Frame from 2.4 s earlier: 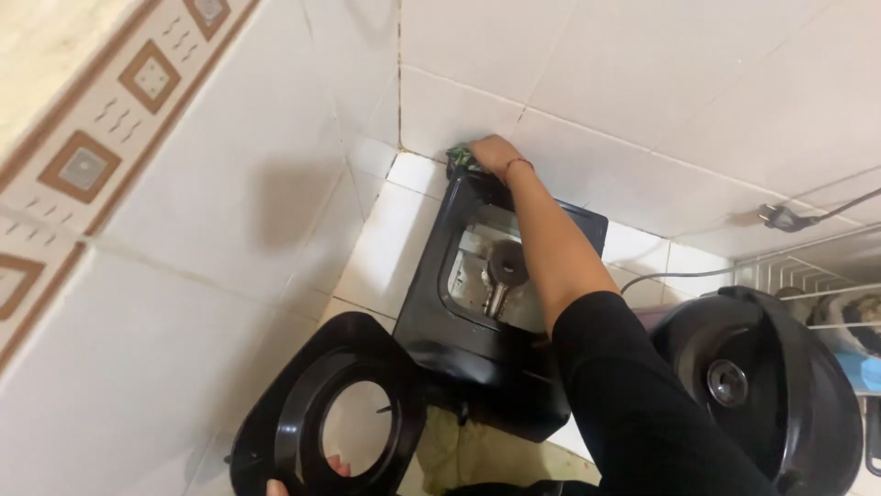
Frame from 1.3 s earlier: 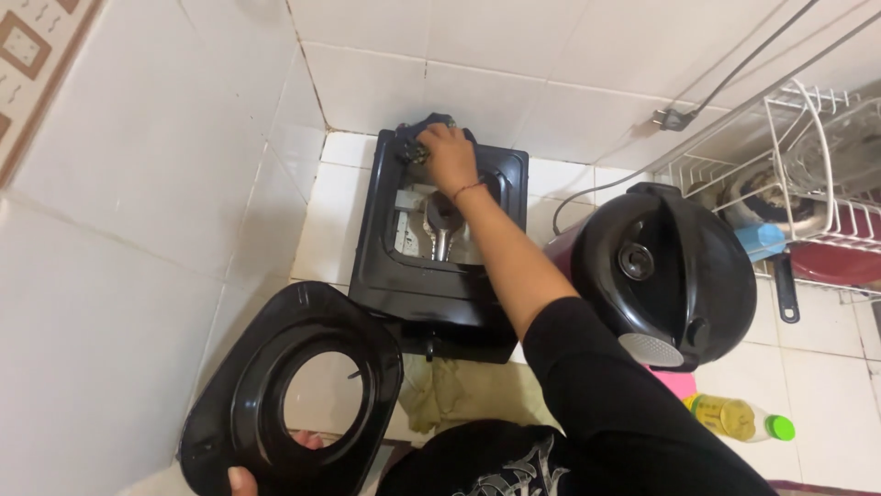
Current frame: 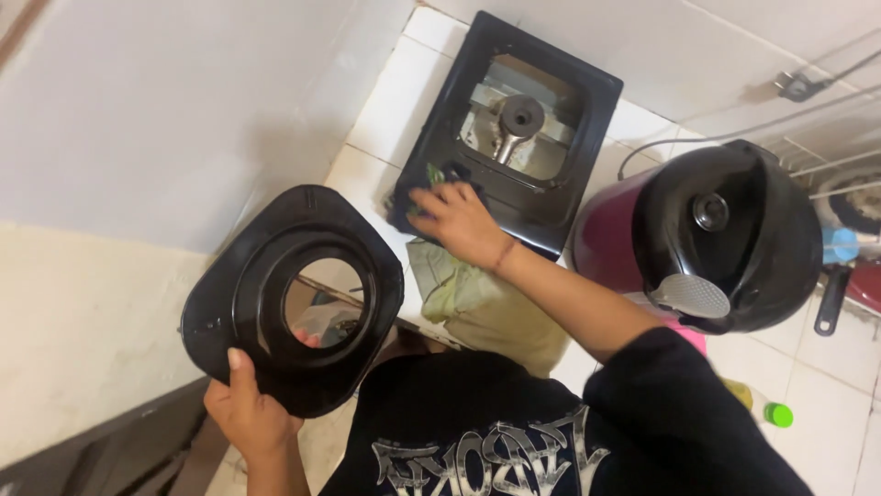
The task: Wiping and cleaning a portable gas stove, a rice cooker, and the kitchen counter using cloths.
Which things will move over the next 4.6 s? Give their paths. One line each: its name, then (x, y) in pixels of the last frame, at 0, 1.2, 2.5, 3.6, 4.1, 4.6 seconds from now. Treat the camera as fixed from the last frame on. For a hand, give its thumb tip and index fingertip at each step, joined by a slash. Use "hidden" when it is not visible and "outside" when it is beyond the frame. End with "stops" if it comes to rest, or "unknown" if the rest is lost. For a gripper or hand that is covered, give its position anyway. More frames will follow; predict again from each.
black stove drip tray with pan supports: (296, 300) (311, 341) (329, 335) (351, 334) (337, 328) (346, 319)
dark floral cloth: (424, 197) (452, 195) (486, 230) (438, 246) (511, 231) (490, 207)
left hand: (233, 348)/(266, 323) (260, 397)/(289, 365) (278, 389)/(304, 364) (302, 385)/(325, 360) (283, 380)/(314, 353) (290, 366)/(322, 342)
right hand: (429, 228)/(411, 219) (461, 233)/(444, 228) (487, 264)/(465, 246) (439, 277)/(422, 252) (521, 263)/(501, 234) (483, 237)/(468, 212)

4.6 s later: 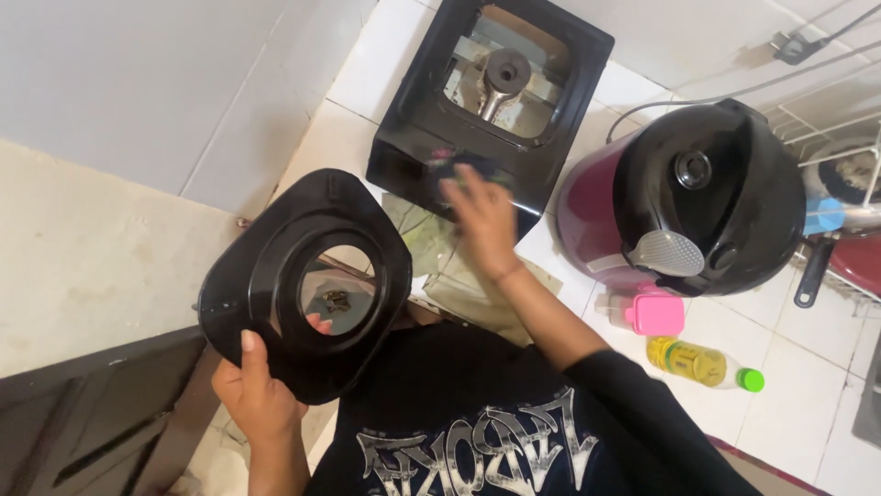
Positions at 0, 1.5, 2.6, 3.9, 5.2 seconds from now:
black stove drip tray with pan supports: (308, 285) (359, 246) (328, 205) (321, 193) (289, 225)
dark floral cloth: (468, 179) (533, 251) (568, 142) (563, 157) (485, 234)
left hand: (247, 331)/(284, 309) (293, 258)/(320, 247) (267, 197)/(289, 200) (258, 181)/(285, 195) (218, 252)/(255, 241)
right hand: (461, 211)/(445, 183) (527, 271)/(549, 246) (561, 155)/(575, 141) (555, 171)/(569, 158) (471, 259)/(465, 244)

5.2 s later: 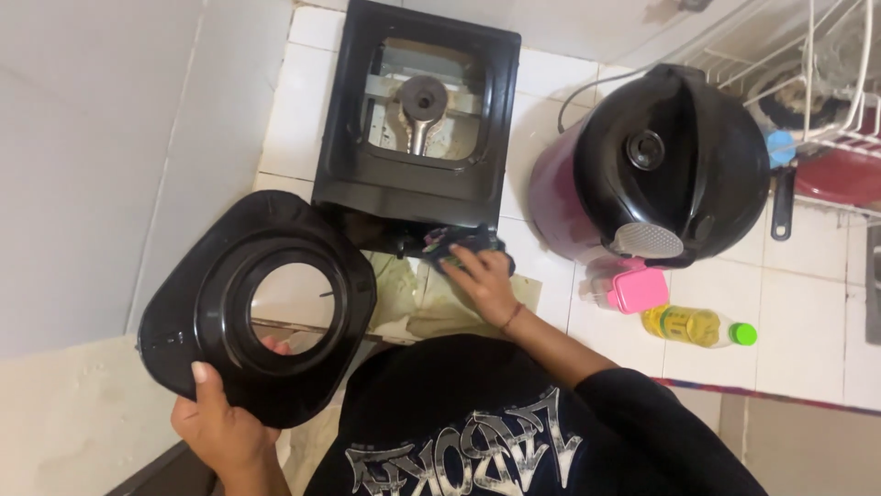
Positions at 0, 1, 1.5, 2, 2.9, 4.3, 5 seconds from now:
black stove drip tray with pan supports: (262, 309) (224, 350) (231, 319) (241, 281) (253, 268) (421, 255) (415, 123)
dark floral cloth: (463, 249) (357, 203) (483, 168) (329, 109) (495, 143) (474, 304) (474, 304)
left hand: (197, 359)/(233, 333) (184, 411)/(216, 376) (191, 378)/(226, 347) (197, 350)/(220, 324) (201, 324)/(236, 303) (420, 312)/(453, 289) (362, 152)/(363, 142)
right hand: (456, 277)/(445, 266) (373, 232)/(363, 238) (483, 188)/(467, 165) (346, 121)/(320, 104) (492, 147)/(491, 122) (499, 275)/(493, 251) (485, 157)/(484, 137)

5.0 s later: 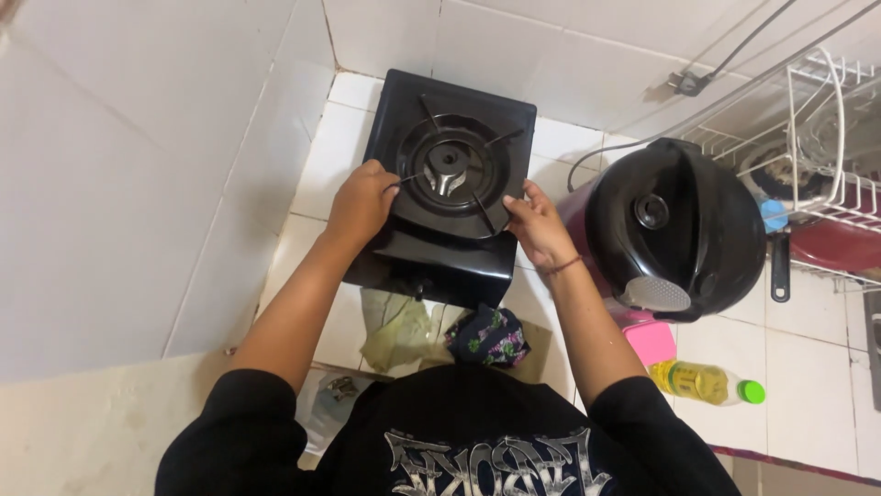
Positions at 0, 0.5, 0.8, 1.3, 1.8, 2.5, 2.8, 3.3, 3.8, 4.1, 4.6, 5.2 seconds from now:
black stove drip tray with pan supports: (449, 165) (439, 153) (437, 149) (438, 146) (439, 151) (446, 154) (454, 167) stops
dark floral cloth: (486, 338) (486, 338) (486, 338) (486, 338) (486, 338) (486, 338) (484, 334) (504, 304) (363, 237) (505, 257) (497, 319) (513, 321)
left hand: (397, 189)/(398, 180) (390, 172)/(393, 170) (390, 170)/(392, 171) (389, 168)/(392, 168) (393, 176)/(396, 173) (396, 194)/(390, 158) (349, 259)/(337, 233) (327, 356)/(310, 336) (366, 347)/(355, 326) (383, 342)/(375, 324) (486, 323)/(494, 309) (507, 358)/(511, 330)
right hand: (507, 198)/(506, 179) (493, 183)/(506, 168) (498, 175)/(511, 160) (469, 191)/(475, 186) (472, 193)/(477, 190) (486, 200)/(493, 185) (498, 341)/(494, 313) (537, 329)/(512, 299) (392, 260)/(365, 247) (520, 283)/(510, 254) (527, 349)/(520, 323) (543, 347)/(541, 317)

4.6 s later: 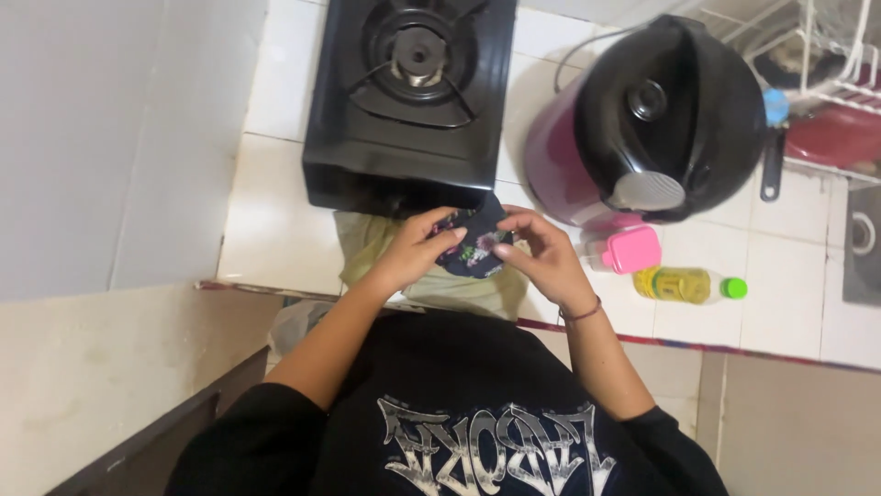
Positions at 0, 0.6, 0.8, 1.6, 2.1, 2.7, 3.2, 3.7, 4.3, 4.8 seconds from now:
dark floral cloth: (475, 238) (493, 243) (477, 237) (426, 252) (274, 201) (294, 229) (282, 219) (285, 253) (299, 260) (303, 250)
small olive-green cloth: (363, 245) (363, 245) (363, 245) (363, 245) (363, 245) (363, 245) (363, 245) (374, 247) (390, 265) (390, 265)
left hand: (462, 230)/(470, 218) (482, 258)/(486, 232) (475, 243)/(477, 226) (407, 249)/(398, 230) (279, 254)/(265, 228) (278, 231)/(223, 206) (311, 253)/(294, 222) (258, 242)/(267, 247) (266, 241)/(286, 249) (326, 254)/(300, 214)
right hand: (503, 253)/(496, 228) (519, 245)/(517, 213) (523, 267)/(515, 232) (442, 250)/(416, 208) (330, 212)/(308, 186) (292, 223)/(269, 188) (395, 265)/(378, 258) (370, 243)/(405, 249) (466, 260)/(482, 233) (482, 285)/(494, 272)

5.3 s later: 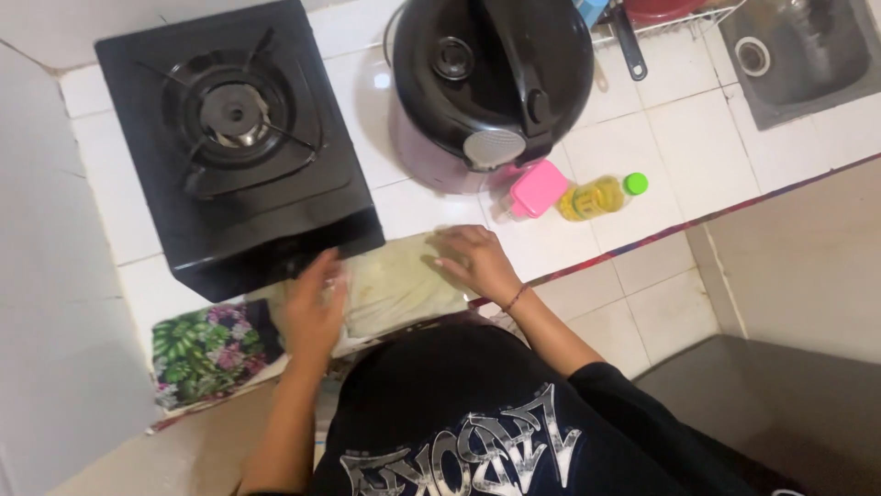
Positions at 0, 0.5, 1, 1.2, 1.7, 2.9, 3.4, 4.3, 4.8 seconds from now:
small olive-green cloth: (282, 310) (282, 310) (282, 310) (282, 310) (321, 302) (274, 176) (295, 234) (301, 252) (336, 251)
clear container with pink lid: (534, 190) (573, 197) (520, 225) (433, 259) (187, 391) (260, 297) (295, 300) (280, 296) (344, 327)
left hand: (342, 278)/(329, 254) (548, 227)/(541, 212) (508, 267)/(501, 248) (435, 300)/(426, 288) (228, 406)/(270, 401) (279, 323)/(325, 350) (263, 310)/(302, 352) (296, 304)/(333, 321) (313, 355)/(329, 366)
right hand: (439, 263)/(436, 239) (544, 295)/(543, 291) (497, 258)/(496, 240) (454, 257)/(469, 232) (307, 310)/(310, 265) (303, 167)/(264, 184) (301, 218)/(283, 251) (296, 316)/(260, 289) (306, 299)/(304, 307)

